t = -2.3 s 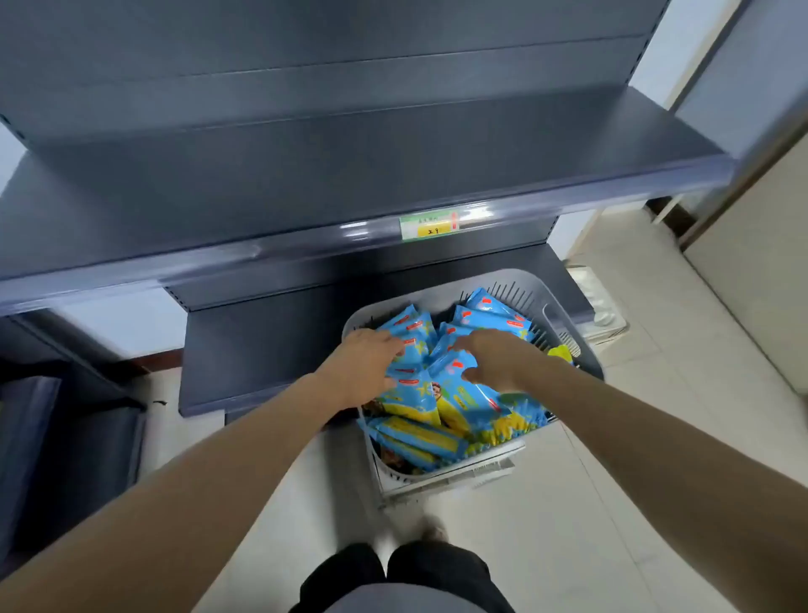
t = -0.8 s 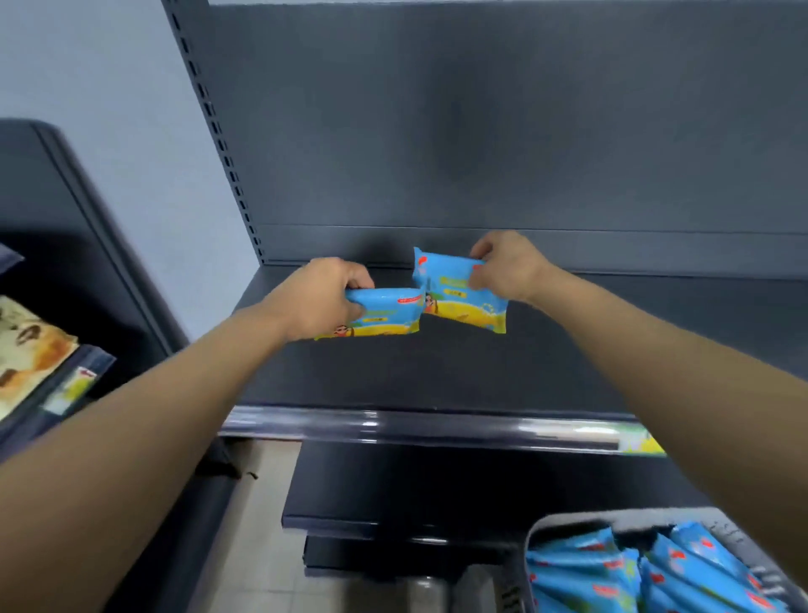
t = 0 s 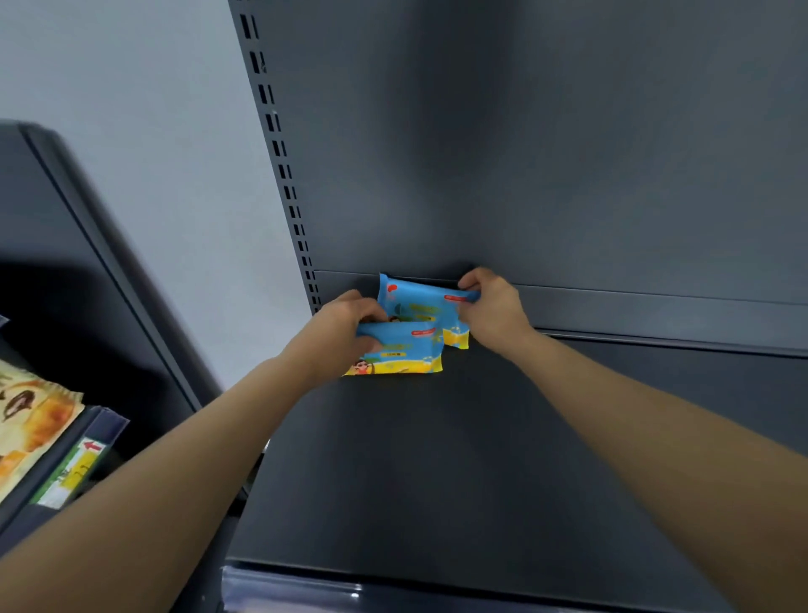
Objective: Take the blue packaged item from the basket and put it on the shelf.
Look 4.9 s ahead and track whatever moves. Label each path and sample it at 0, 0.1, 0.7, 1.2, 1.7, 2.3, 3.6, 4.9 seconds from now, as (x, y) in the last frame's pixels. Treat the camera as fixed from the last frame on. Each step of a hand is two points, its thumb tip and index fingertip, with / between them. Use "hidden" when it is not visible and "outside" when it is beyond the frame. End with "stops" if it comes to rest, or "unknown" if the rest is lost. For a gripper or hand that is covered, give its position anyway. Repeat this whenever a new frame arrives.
blue and yellow wipes packet: (396, 348) (404, 340) (427, 315) (452, 319) (432, 309) stops
blue and yellow wipes packet: (424, 307) (425, 303) (443, 290) stops
blue and yellow wipes packet: hidden hidden hidden hidden hidden outside (592, 565) (431, 348)
blue and yellow wipes packet: hidden hidden hidden hidden hidden outside (724, 539) (445, 311)
left hand: (374, 343)/(383, 322) (383, 334)/(389, 316) (409, 314)/(410, 277) (449, 331)/(449, 279) outside outside (527, 550)/(537, 520) (401, 330)/(407, 302)
right hand: (469, 300)/(461, 286) (470, 299)/(462, 285) (506, 298)/(495, 273) (555, 326)/(547, 292) outside outside (702, 495)/(664, 415) (494, 287)/(470, 279)

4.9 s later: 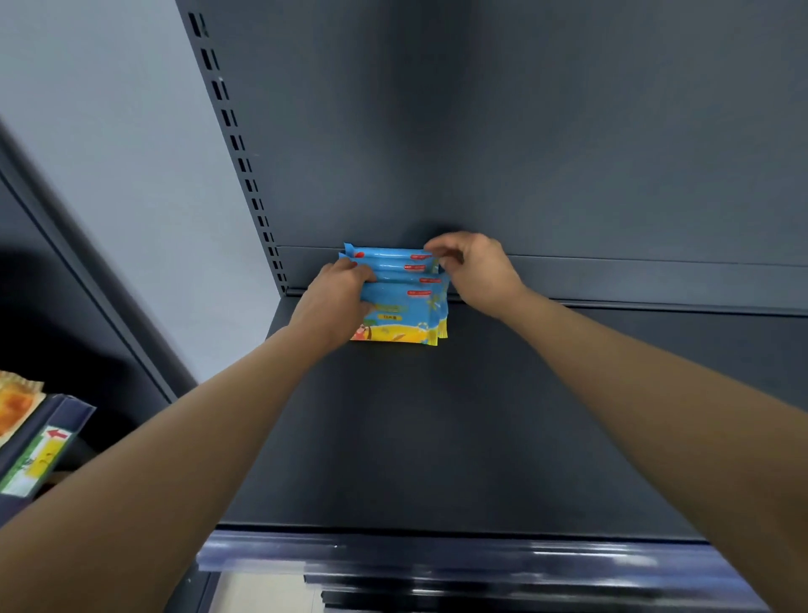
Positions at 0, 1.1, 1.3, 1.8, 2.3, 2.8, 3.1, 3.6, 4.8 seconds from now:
blue and yellow wipes packet: outside outside outside outside outside outside outside (559, 479) (393, 330)
blue and yellow wipes packet: hidden hidden hidden hidden outside outside outside (660, 436) (414, 299)
left hand: (365, 300)/(370, 274) (758, 548)/(786, 454) outside outside outside outside outside (550, 497)/(550, 479) (372, 334)/(358, 288)
right hand: (452, 254)/(429, 247) outside outside outside outside outside outside (699, 427)/(658, 396) (460, 300)/(435, 278)

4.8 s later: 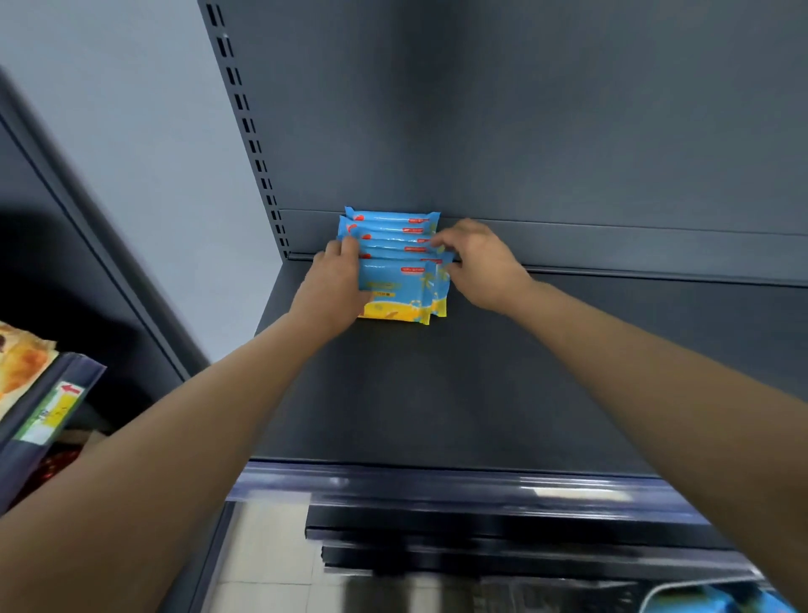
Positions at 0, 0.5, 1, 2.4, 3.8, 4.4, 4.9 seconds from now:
blue and yellow wipes packet: (412, 258) (391, 267) stops
blue and yellow wipes packet: outside outside outside outside (365, 381) (374, 326) (393, 317)
blue and yellow wipes packet: outside outside outside outside (396, 320) (401, 284) (398, 282)
left hand: (371, 292)/(358, 249) (379, 318)/(360, 251) (774, 507)/(797, 415) outside/(660, 605) (336, 385)/(339, 371) (360, 320)/(354, 286) (373, 336)/(358, 273)
right hand: (456, 259)/(432, 239) (487, 286)/(481, 247) outside outside (425, 317)/(414, 298) (436, 278)/(419, 261) (486, 278)/(462, 257)

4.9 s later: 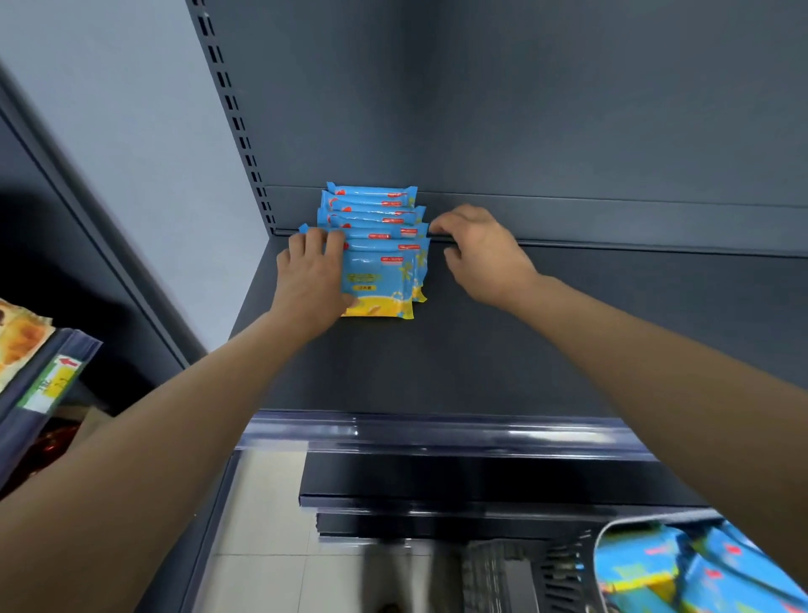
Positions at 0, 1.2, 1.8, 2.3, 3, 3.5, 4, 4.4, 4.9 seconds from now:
blue and yellow wipes packet: (372, 284) (355, 292) (355, 292) (355, 292) (355, 292) (355, 292) hidden hidden hidden
blue and yellow wipes packet: hidden (631, 549) (593, 521) (632, 512) (423, 333) (381, 314) (366, 322) (363, 315) (360, 305)
blue and yellow wipes packet: hidden outside outside outside (526, 307) (445, 269) (388, 286) (370, 279) (376, 269)
left hand: (354, 301)/(338, 242) outside/(709, 562) (624, 582)/(617, 534) (683, 568)/(680, 565) (423, 368)/(418, 352) (355, 319)/(356, 299) (337, 329)/(342, 301) (330, 320)/(327, 291) (327, 309)/(318, 287)
right hand: (455, 242)/(433, 224) outside outside/(769, 587) outside (570, 311)/(554, 290) (469, 266)/(456, 246) (406, 295)/(401, 273) (392, 291)/(392, 281) (404, 282)/(394, 270)

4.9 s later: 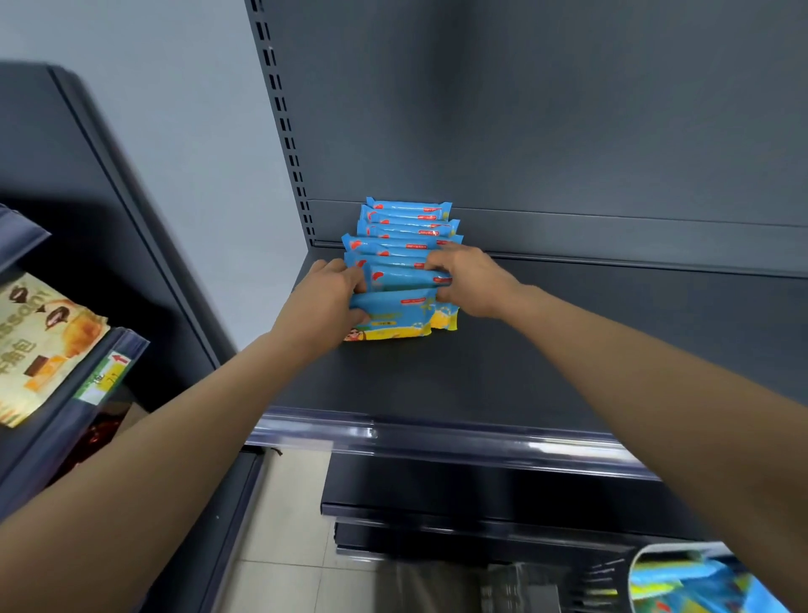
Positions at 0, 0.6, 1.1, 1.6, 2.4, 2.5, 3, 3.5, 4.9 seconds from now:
blue and yellow wipes packet: (391, 315) (407, 309) (380, 330) (401, 356) stops
blue and yellow wipes packet: outside outside outside outside outside outside outside (711, 407) (500, 247)
blue and yellow wipes packet: outside outside outside outside outside outside outside (744, 333) (513, 219)
left hand: (365, 315)/(358, 294) (388, 312)/(378, 266) (456, 343)/(451, 290) outside outside outside outside (687, 409)/(690, 386) (492, 229)/(487, 213)
right hand: (439, 293)/(429, 281) (477, 277)/(467, 247) (599, 333)/(592, 297) outside outside outside outside (793, 356)/outside (563, 211)/(549, 206)

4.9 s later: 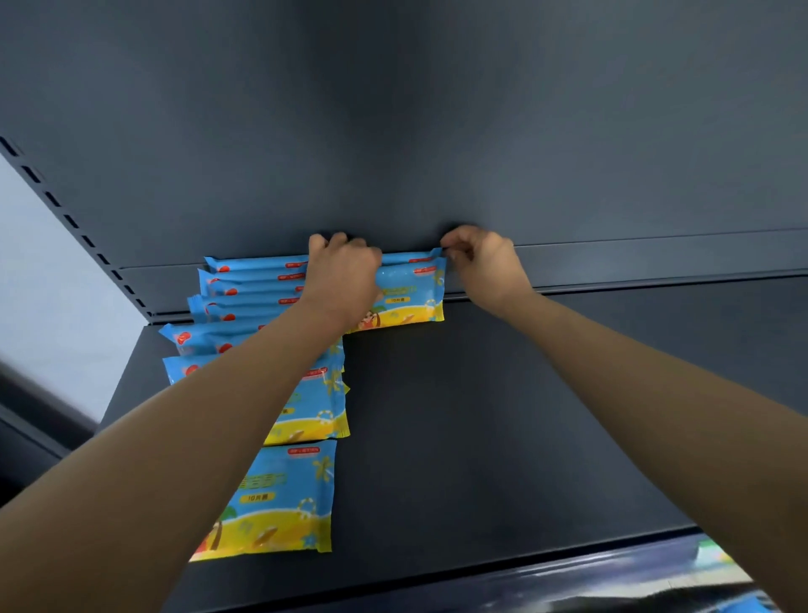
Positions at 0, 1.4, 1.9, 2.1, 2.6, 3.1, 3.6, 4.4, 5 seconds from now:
blue and yellow wipes packet: (407, 258) hidden hidden hidden hidden hidden hidden (432, 277) (432, 277)
blue and yellow wipes packet: outside outside outside outside outside (669, 602) (515, 446) (429, 352) (407, 308)
blue and yellow wipes packet: outside outside outside outside outside outside (629, 376) (406, 299) (423, 275)
left hand: (378, 280)/(371, 259) outside outside outside outside outside (515, 511)/(526, 497) (391, 340)/(396, 322) (380, 305)/(373, 258)
right hand: (459, 248)/(444, 243) outside outside outside outside outside (667, 367)/(644, 332) (447, 278)/(453, 269) (482, 269)/(483, 250)

